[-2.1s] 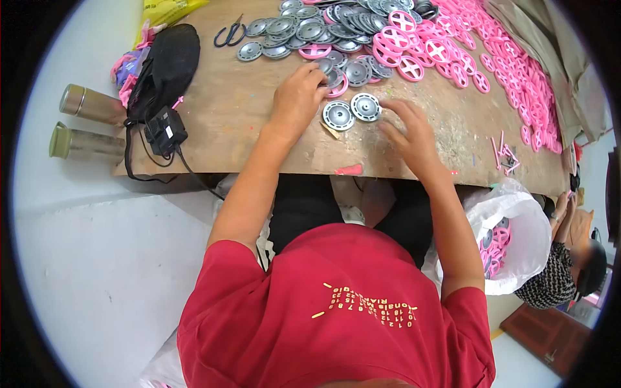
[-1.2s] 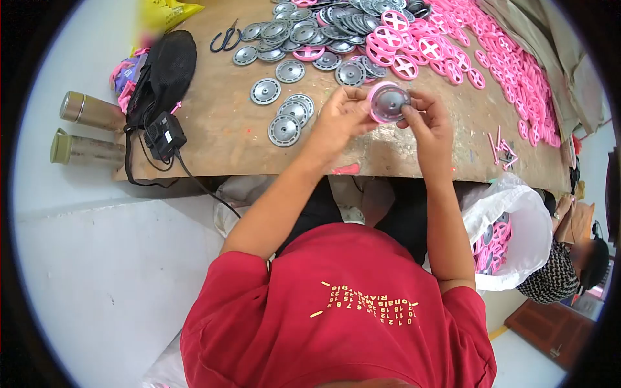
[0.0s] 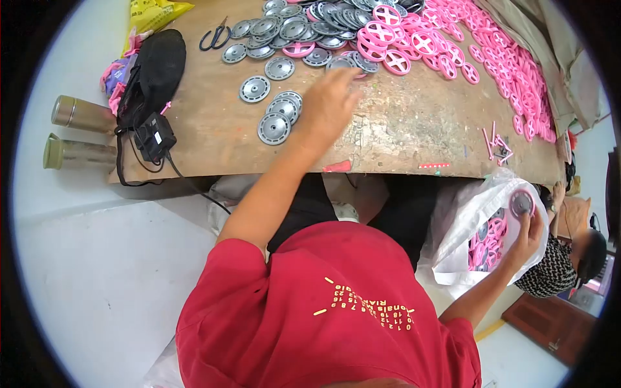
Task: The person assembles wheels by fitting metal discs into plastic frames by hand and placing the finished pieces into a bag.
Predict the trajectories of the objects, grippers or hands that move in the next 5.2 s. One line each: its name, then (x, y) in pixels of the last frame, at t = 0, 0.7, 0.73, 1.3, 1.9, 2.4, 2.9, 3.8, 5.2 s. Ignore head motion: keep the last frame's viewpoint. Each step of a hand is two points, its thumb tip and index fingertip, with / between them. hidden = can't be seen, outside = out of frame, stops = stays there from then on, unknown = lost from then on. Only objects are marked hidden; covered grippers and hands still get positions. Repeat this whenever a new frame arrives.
gray metal disc: (340, 65) (340, 65) (340, 65) (377, 49) (406, 102) (404, 122) (410, 122) hidden hidden
pink plastic wheel frame: (396, 62) (393, 72) (391, 78) (383, 95) (387, 106) (401, 119) (408, 121) hidden hidden
left hand: (360, 94)/(356, 73) (306, 99)/(305, 84) (306, 102)/(306, 87) (369, 118)/(372, 105) (377, 106)/(377, 84) (395, 113)/(397, 106) (405, 136)/(404, 108) (387, 153)/(397, 138) (371, 159)/(380, 146)
right hand: (527, 214)/(533, 205) (393, 87)/(397, 74) (391, 88)/(394, 75) (383, 60)/(378, 46) (408, 109)/(413, 92) (419, 120)/(420, 101) (425, 129)/(424, 113) (474, 65)/(476, 62) (372, 73)/(370, 64)

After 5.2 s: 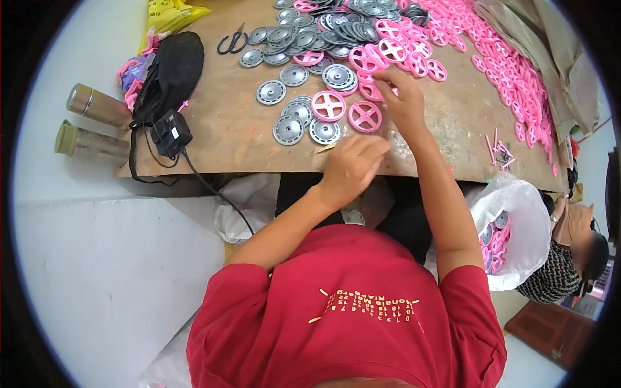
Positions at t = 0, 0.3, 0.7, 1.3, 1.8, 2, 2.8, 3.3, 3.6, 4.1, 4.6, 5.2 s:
gray metal disc: (338, 76) (337, 74) (350, 64) (378, 100) (392, 116) (397, 130) (485, 190) hidden hidden hidden hidden hidden
pink plastic wheel frame: (328, 106) (328, 106) (330, 106) (345, 97) (390, 116) (397, 128) (485, 190) hidden hidden hidden hidden hidden
gray metal disc: hidden hidden (343, 79) (343, 79) (343, 79) (343, 79) (343, 79) (343, 79) (342, 78) (373, 68) (390, 135) (444, 164)
pink plastic wheel frame: (365, 116) (365, 116) (365, 116) (365, 116) (365, 116) (365, 116) (365, 116) (371, 114) (355, 123) (326, 102) (391, 133) (444, 164)
left hand: (379, 159)/(388, 146) (320, 113)/(316, 95) (325, 103)/(324, 80) (331, 88)/(339, 73) (384, 111)/(386, 105) (389, 119)/(393, 111) (434, 176)/(437, 149) (364, 129)/(365, 121) (345, 134)/(345, 132) (317, 105)/(317, 100) (380, 129)/(385, 113) (407, 176)/(409, 140)
right hand: (381, 80)/(379, 72) (337, 79)/(342, 68) (353, 76)/(356, 68) (396, 106)/(393, 90) (412, 122)/(410, 105) (416, 126)/(411, 113) (497, 199)/(501, 185) (470, 131)/(469, 121) (347, 84)/(346, 67) (389, 69)/(385, 60) (406, 129)/(401, 117) (461, 169)/(461, 155)

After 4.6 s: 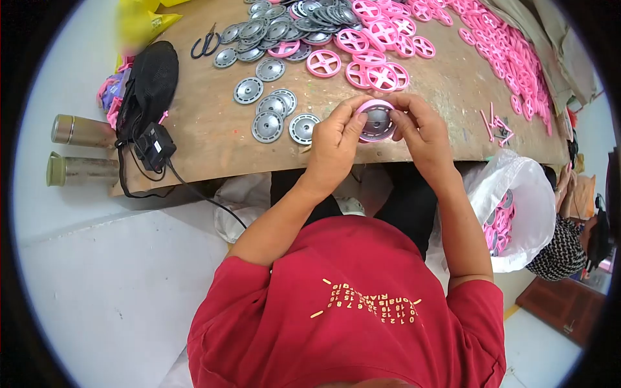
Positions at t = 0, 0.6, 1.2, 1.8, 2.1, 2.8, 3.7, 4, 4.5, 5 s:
gray metal disc: (376, 121) (438, 147) hidden hidden hidden hidden hidden hidden hidden hidden
pink plastic wheel frame: (376, 120) (437, 148) hidden hidden hidden hidden hidden hidden hidden hidden
gray metal disc: (305, 129) (305, 129) (330, 109) (349, 103) (384, 97) (394, 125) hidden hidden hidden hidden
pink plastic wheel frame: (323, 63) (323, 63) (323, 63) (318, 60) (327, 66) (393, 123) hidden hidden hidden hidden
gray metal disc: hidden hidden hidden hidden hidden hidden hidden hidden (356, 18) (357, 94)
pink plastic wheel frame: (359, 75) (359, 75) (359, 75) (359, 75) (359, 75) (359, 75) (362, 78) (354, 86) (316, 98) (350, 95)
left hand: (363, 116)/(367, 98) (398, 164)/(397, 125) (320, 120)/(324, 91) (325, 97)/(325, 70) (326, 77)/(323, 72) (380, 113)/(383, 104) (355, 86)/(360, 78) (348, 96)/(349, 89) (293, 97)/(299, 94) (339, 95)/(341, 85)
right hand: (392, 113)/(385, 101) (457, 152)/(456, 136) (522, 173)/(523, 160) (360, 116)/(358, 89) (394, 107)/(394, 80) (407, 120)/(401, 103) (540, 187)/(547, 176) (443, 59)/(438, 51) (362, 19)/(349, 2) (374, 94)/(372, 79)

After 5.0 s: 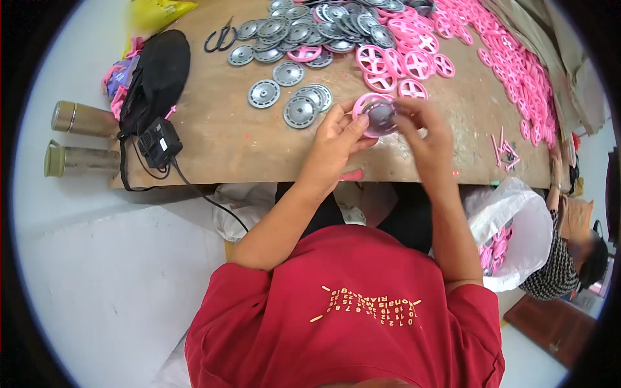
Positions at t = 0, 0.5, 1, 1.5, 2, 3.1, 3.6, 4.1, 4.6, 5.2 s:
gray metal disc: (381, 115) (413, 139) (472, 173) hidden hidden hidden hidden hidden hidden hidden
pink plastic wheel frame: (372, 113) (406, 133) (472, 169) hidden hidden hidden hidden hidden hidden hidden
gray metal disc: hidden hidden hidden hidden (382, 36) (419, 129) (424, 142) (460, 152) (458, 147) (427, 151)
pink plastic wheel frame: (402, 104) (402, 104) (402, 104) (394, 114) (391, 113) (409, 125) (418, 139) (433, 154) (438, 138) (435, 155)
left hand: (364, 115)/(364, 102) (402, 146)/(402, 121) (429, 176)/(430, 145) (377, 121)/(385, 110) (375, 126)/(382, 119) (402, 145)/(398, 135) (391, 131)/(388, 123) (417, 161)/(423, 152) (422, 146)/(419, 139) (421, 145)/(422, 130)
right hand: (398, 117)/(399, 102) (428, 140)/(426, 125) (486, 185)/(488, 168) (507, 146)/(506, 133) (395, 37)/(394, 29) (437, 127)/(431, 126) (439, 144)/(437, 142) (471, 157)/(469, 152) (469, 153)/(469, 145) (442, 151)/(440, 138)

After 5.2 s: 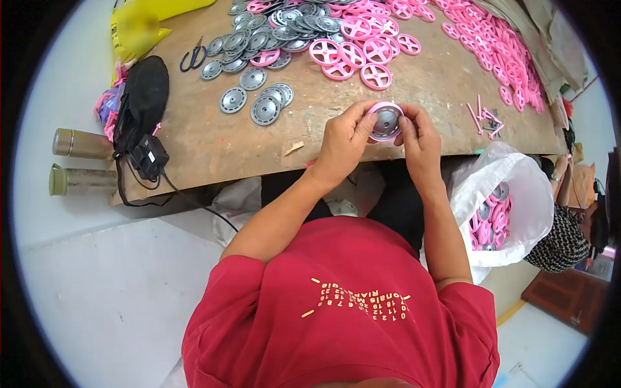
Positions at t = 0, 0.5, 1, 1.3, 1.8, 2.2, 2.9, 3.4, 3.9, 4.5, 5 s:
gray metal disc: (385, 122) (456, 145) hidden hidden hidden hidden hidden hidden hidden hidden hidden
pink plastic wheel frame: (385, 121) (454, 146) hidden hidden hidden hidden hidden hidden hidden hidden hidden
gray metal disc: hidden hidden hidden (330, 23) (345, 52) (352, 110) (495, 157) hidden hidden hidden hidden
pink plastic wheel frame: (325, 51) (325, 51) (324, 48) (312, 70) (311, 83) (352, 109) (496, 156) hidden hidden hidden hidden
gray metal disc: hidden hidden hidden (314, 62) (314, 62) (314, 62) (314, 62) (314, 62) (307, 60) (378, 67) (368, 104)
pink plastic wheel frame: (265, 57) (265, 57) (265, 57) (265, 57) (265, 57) (265, 57) (265, 57) (265, 57) (265, 57) (276, 54) (366, 103)
left hand: (375, 117)/(376, 103) (399, 137)/(397, 109) (317, 62)/(323, 56) (309, 86)/(307, 76) (293, 86)/(298, 80) (340, 110)/(344, 94) (367, 116)/(366, 87) (262, 118)/(251, 97) (268, 123)/(258, 103) (274, 63)/(268, 61) (356, 98)/(359, 85)
right hand: (401, 120)/(398, 109) (471, 152)/(472, 138) (478, 102)/(477, 91) (337, 26)/(332, 15) (361, 48)/(357, 40) (369, 106)/(364, 93) (504, 168)/(510, 153) (397, 78)/(393, 64) (315, 68)/(310, 55) (393, 64)/(388, 57) (389, 101)/(386, 87)

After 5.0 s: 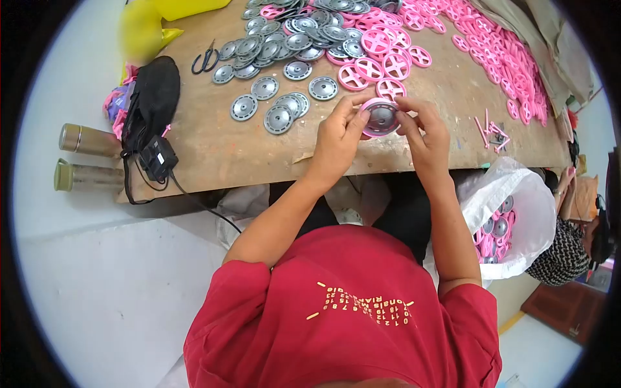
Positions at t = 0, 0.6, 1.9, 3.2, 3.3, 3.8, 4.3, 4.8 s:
gray metal disc: (380, 117) (384, 134) (507, 175) hidden hidden hidden hidden hidden
pink plastic wheel frame: (378, 116) (384, 135) (507, 175) hidden hidden hidden hidden hidden
gray metal disc: (323, 88) (323, 88) (323, 88) (374, 121) (392, 123) (413, 123) (424, 118) (395, 118)
pink plastic wheel frame: (353, 77) (353, 77) (353, 77) (357, 79) (367, 71) (387, 74) (388, 78) (392, 118)
left hand: (369, 112)/(372, 99) (375, 123)/(383, 112) (368, 135)/(363, 107) (352, 79)/(345, 69) (365, 70)/(347, 56) (381, 69)/(371, 50) (380, 73)/(378, 64) (388, 113)/(391, 100)
right hand: (401, 115)/(399, 102) (399, 134)/(392, 123) (518, 185)/(519, 171) (379, 123)/(375, 108) (398, 122)/(397, 110) (422, 124)/(421, 114) (434, 119)/(434, 107) (414, 117)/(413, 101)

